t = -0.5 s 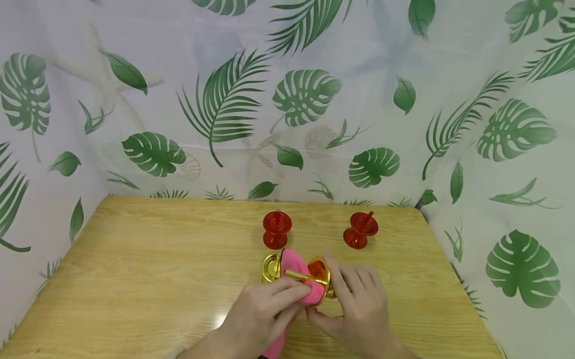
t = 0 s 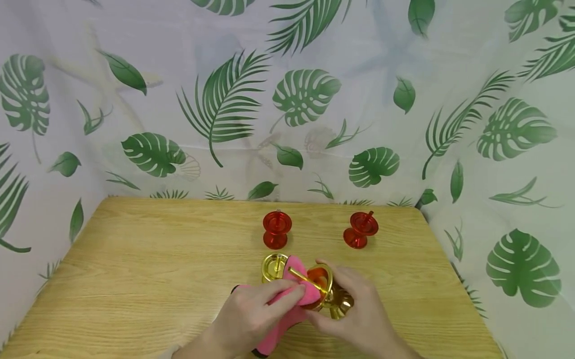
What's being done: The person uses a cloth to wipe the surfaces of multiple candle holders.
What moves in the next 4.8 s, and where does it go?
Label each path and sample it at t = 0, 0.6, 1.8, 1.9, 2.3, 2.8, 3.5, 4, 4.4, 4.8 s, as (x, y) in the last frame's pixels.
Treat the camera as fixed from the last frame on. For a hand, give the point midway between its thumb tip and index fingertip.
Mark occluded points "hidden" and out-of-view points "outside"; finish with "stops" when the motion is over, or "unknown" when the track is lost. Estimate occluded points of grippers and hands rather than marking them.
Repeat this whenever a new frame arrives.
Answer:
gold candle holder: (328, 293) (325, 291) (327, 286) (327, 284) (322, 287) (328, 277) (323, 278) stops
left hand: (310, 288) (308, 285) (304, 277) (301, 275) (292, 273) (302, 285) stops
right hand: (315, 277) (313, 274) (316, 265) (318, 264) (321, 271) (328, 269) (324, 270) stops

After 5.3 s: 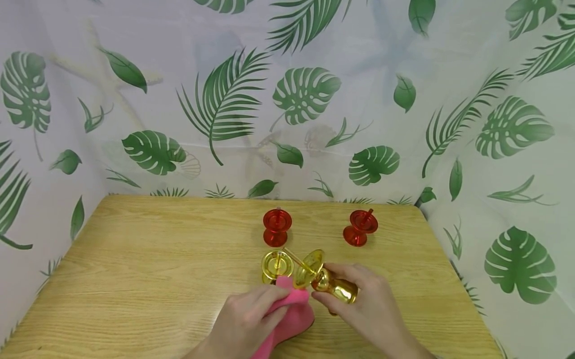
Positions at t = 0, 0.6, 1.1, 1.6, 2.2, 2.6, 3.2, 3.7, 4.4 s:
pink cloth with black trim: (287, 315) (275, 318) (245, 306) (257, 304) (278, 306) (279, 281) (282, 282) (286, 304) (285, 306)
gold candle holder: (323, 280) (331, 277) (325, 296) (313, 310) (312, 317) (316, 305) (317, 307) (313, 321) (310, 324)
left hand: (300, 289) (284, 293) (266, 269) (282, 273) (298, 291) (301, 298) (305, 309) (300, 301) (300, 304)
right hand: (325, 274) (333, 271) (325, 285) (316, 299) (316, 304) (316, 298) (317, 299) (314, 306) (311, 311)

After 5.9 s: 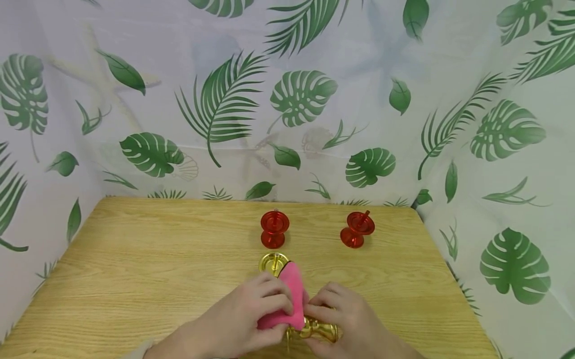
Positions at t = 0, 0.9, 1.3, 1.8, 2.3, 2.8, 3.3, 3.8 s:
pink cloth with black trim: (283, 310) (271, 307) (263, 307) (280, 304) (285, 307) (291, 307) stops
gold candle holder: (307, 328) (308, 328) (328, 315) (328, 270) (315, 279) stops
left hand: (298, 311) (296, 295) (285, 263) (284, 259) (300, 269) (311, 275) stops
right hand: (306, 313) (309, 315) (325, 301) (334, 259) (324, 265) (326, 271) stops

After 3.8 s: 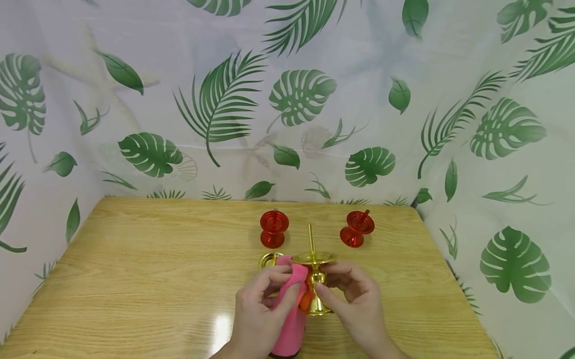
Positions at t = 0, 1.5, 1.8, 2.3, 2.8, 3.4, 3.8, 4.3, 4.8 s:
pink cloth with black trim: (290, 309) (289, 307) (290, 309) (290, 307) (289, 307) (288, 307) (286, 303) (281, 306) (231, 302)
gold candle holder: (317, 279) (319, 279) (318, 283) (321, 277) (317, 281) (319, 280) (318, 282) (323, 278) (331, 252)
left hand: (306, 275) (307, 275) (304, 274) (307, 277) (304, 276) (306, 277) (312, 280) (295, 277) (237, 261)
right hand: (325, 269) (325, 269) (328, 271) (331, 266) (329, 272) (330, 263) (328, 258) (331, 252) (341, 237)

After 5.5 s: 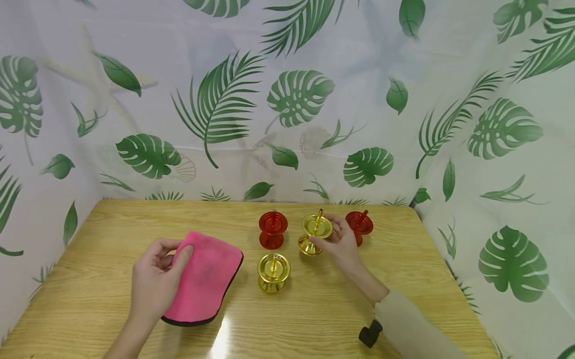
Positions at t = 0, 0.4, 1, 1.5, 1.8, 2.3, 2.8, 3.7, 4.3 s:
red candle holder: (357, 227) (357, 227) (357, 227) (357, 227) (357, 227) (357, 227) (356, 228) (367, 231) (369, 238)
right hand: (324, 223) (321, 219) (322, 220) (343, 230) (368, 226) (374, 217) (360, 218) (368, 220) (368, 227)

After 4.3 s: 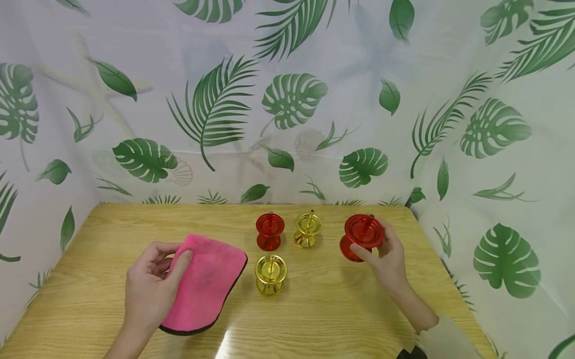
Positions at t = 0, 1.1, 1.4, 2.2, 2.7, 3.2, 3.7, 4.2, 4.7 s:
pink cloth with black trim: (204, 284) (251, 305) (259, 311) (271, 302) (268, 314) (279, 298) (266, 320) (264, 315) (270, 312)
red candle holder: (361, 236) (312, 287) (302, 297) (302, 300) (302, 300) (309, 307) (301, 302) stops
left hand: (208, 243) (267, 263) (281, 273) (298, 296) (298, 292) (303, 308) (299, 291) (291, 291) (296, 295)
right hand: (363, 227) (307, 276) (300, 287) (297, 288) (298, 285) (295, 300) (298, 291) stops

